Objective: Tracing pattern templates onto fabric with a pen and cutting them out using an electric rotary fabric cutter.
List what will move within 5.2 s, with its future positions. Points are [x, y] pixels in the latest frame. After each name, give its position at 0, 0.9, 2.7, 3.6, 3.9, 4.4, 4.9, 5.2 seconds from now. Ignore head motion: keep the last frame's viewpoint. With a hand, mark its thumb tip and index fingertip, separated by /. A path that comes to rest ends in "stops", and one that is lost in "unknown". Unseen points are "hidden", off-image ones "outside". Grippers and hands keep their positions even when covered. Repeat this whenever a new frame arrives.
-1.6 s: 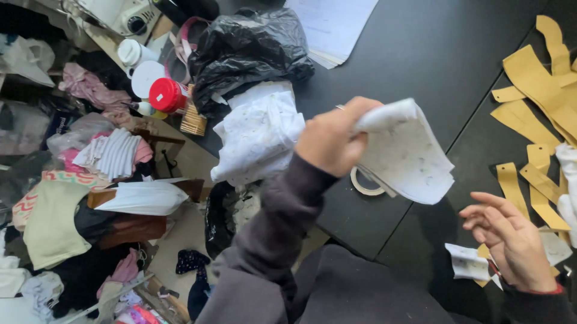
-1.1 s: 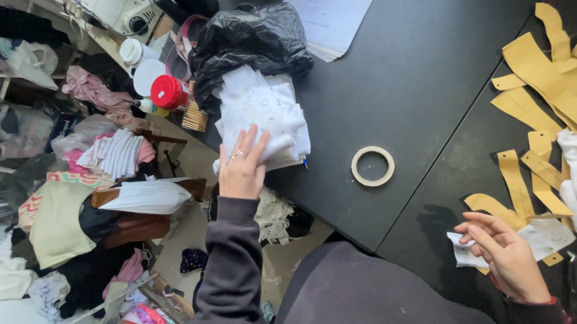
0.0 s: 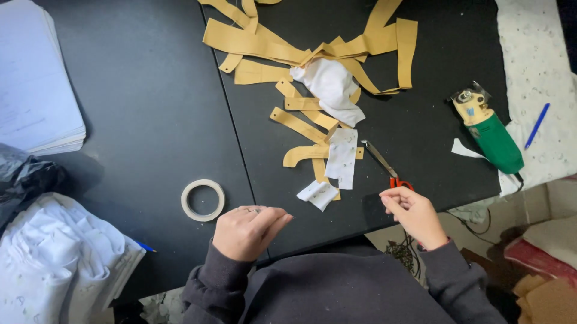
short white printed fabric piece: [317, 194] [318, 189] [391, 162] stops
long white printed fabric piece: [342, 157] [348, 162] [415, 112] stops
crumpled white fabric offcut: [332, 88] [332, 88] [475, 38] [459, 32] stops
bunch of yellow paper pattern strips: [302, 63] [302, 63] [319, 79] [331, 75] [333, 77] [316, 62] [294, 55] outside
left hand: [288, 217]/[279, 217] [318, 192]/[304, 186] [326, 156]/[313, 137] [353, 109]/[351, 98] [283, 59]/[250, 47] [232, 47]/[198, 33] [242, 14]/[237, 8] [244, 16]/[230, 12]
right hand: [384, 201]/[381, 197] [346, 148]/[351, 129] [494, 54]/[514, 39] [373, 53]/[373, 39] [392, 1]/outside [300, 24]/[301, 17] [276, 41]/[270, 28] outside

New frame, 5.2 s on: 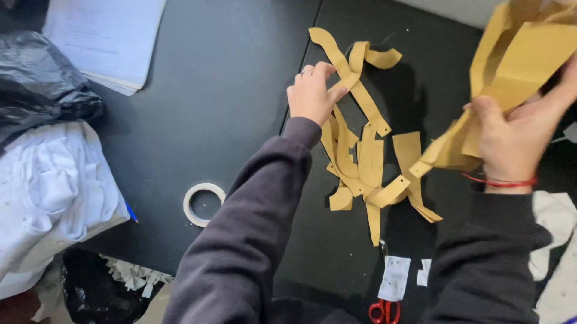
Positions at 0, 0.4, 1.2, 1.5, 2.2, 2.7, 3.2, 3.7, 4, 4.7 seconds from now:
bunch of yellow paper pattern strips: [505, 86] [396, 156] [357, 172] [339, 166] [379, 87] [412, 132] [376, 238] [376, 188] [329, 191] [348, 208]
short yellow paper pattern pieces: [341, 197] [341, 197] [341, 197] [341, 197] [341, 197] [314, 187] [320, 200] [234, 182] [211, 181] hidden
left hand: [347, 87]/[336, 74] [357, 77]/[351, 71] [343, 178]/[334, 182] [334, 178]/[323, 166] [317, 126]/[322, 102] [315, 190]/[301, 173] [316, 216]/[308, 202] [229, 197]/[207, 192] [185, 200]/[185, 192] outside
right hand: [476, 101]/[541, 68] [401, 174]/[428, 159] [355, 179]/[357, 171] [349, 176]/[346, 166] [370, 101]/[386, 80] [400, 138]/[399, 122] [369, 235]/[369, 219] [386, 205]/[397, 187] [323, 200]/[325, 177] [361, 194]/[365, 175]

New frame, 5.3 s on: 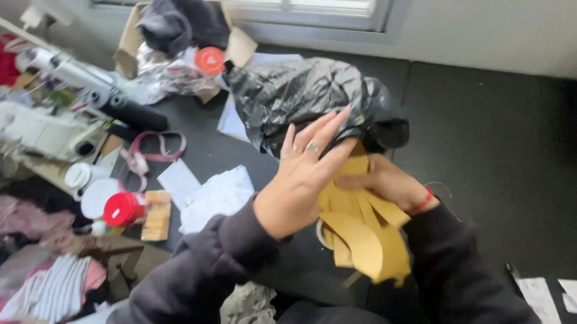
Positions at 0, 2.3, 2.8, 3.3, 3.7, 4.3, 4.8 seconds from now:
black plastic bag: [311, 103] hidden hidden [105, 69] stops
tiny white fabric scrap: outside outside [459, 199] [198, 298] hidden hidden hidden
right hand: [351, 173]/[331, 161] outside unknown

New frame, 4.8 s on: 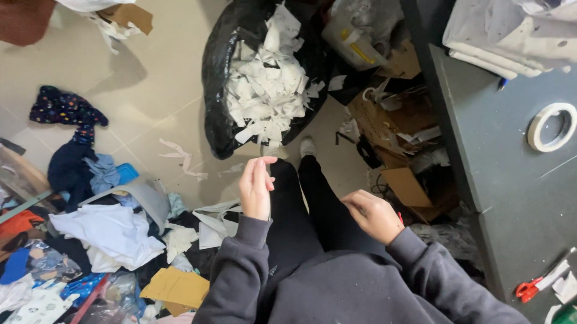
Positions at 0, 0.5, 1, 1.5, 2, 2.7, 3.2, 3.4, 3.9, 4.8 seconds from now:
box of paper patterns: [397, 121] [397, 121] [342, 160] [336, 213] hidden outside outside stops
stack of brown rectangular templates: hidden hidden hidden hidden hidden [554, 320] [554, 320] [554, 320] [554, 320] outside
left hand: [261, 160]/[275, 160] [314, 166]/[315, 161] [330, 170]/[333, 167] [269, 234]/[271, 222] outside unknown
right hand: [350, 205]/[345, 199] [366, 201]/[369, 199] [360, 221]/[359, 226] [375, 260]/[380, 248] outside outside outside outside outside outside

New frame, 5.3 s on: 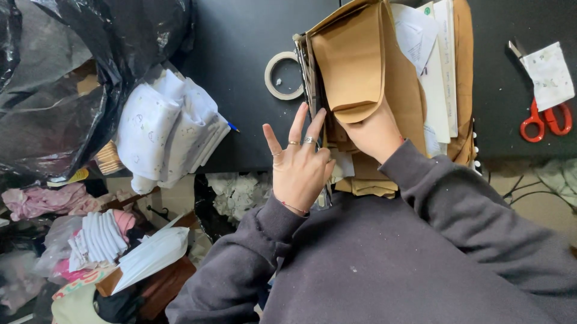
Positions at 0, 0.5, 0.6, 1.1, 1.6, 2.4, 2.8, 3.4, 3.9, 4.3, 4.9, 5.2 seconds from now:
stack of brown rectangular templates: [351, 141] [351, 144] [351, 145] [528, 103] [500, 84] stops
brown rectangular card template: hidden hidden hidden hidden hidden hidden hidden hidden hidden [324, 122] [329, 135] [325, 130]
left hand: [330, 161]/[318, 167] [326, 154]/[316, 166] [325, 154]/[316, 165] [326, 156]/[317, 161] [326, 155]/[325, 110] [329, 149]/[326, 137] [335, 145]/[315, 139] [324, 131]/[345, 93] [318, 127]/[318, 131] [317, 130]/[323, 123] [323, 134]/[327, 116] [319, 135]/[326, 109]
right hand: [341, 111]/[345, 93] [333, 111]/[334, 98] [343, 109]/[342, 95] [545, 93]/[554, 69] [473, 92]/[477, 72] [348, 133]/[348, 104] [370, 122]/[368, 104] [370, 126]/[369, 116] [352, 130]/[356, 116] [338, 169]/[338, 157] [327, 147]/[334, 116] [319, 152]/[329, 120]

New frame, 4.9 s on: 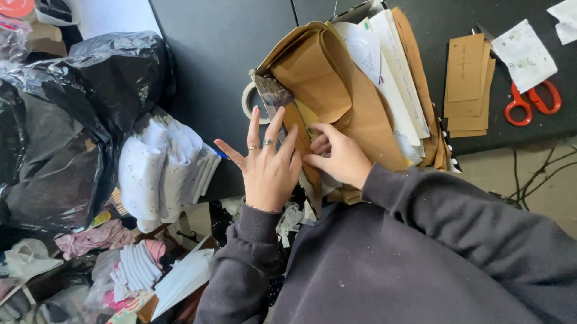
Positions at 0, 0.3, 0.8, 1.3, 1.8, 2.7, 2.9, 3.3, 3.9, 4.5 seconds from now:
brown rectangular card template: [305, 148] [301, 144] [357, 132] [469, 93] stops
brown rectangular card template: hidden hidden hidden hidden hidden hidden [310, 113] [313, 125] [352, 65] [441, 31]
brown rectangular card template: hidden hidden hidden hidden hidden hidden hidden [351, 136] [374, 108] [449, 77]
left hand: [294, 151]/[295, 134] [292, 152]/[292, 127] [293, 149]/[300, 116] [302, 96]/[313, 91] [313, 126]/[291, 84] [325, 135]/[294, 102] [310, 138]/[282, 96] [321, 139]/[301, 110] [316, 142]/[319, 129] [336, 151]/[350, 122]
right hand: [306, 160]/[310, 127] [301, 165]/[307, 131] [385, 141]/[376, 124] [435, 111]/[433, 105] [329, 191]/[326, 154] [333, 165]/[327, 149] [338, 159]/[331, 143] [361, 140]/[361, 126] [401, 115]/[415, 98] [375, 159]/[366, 137]

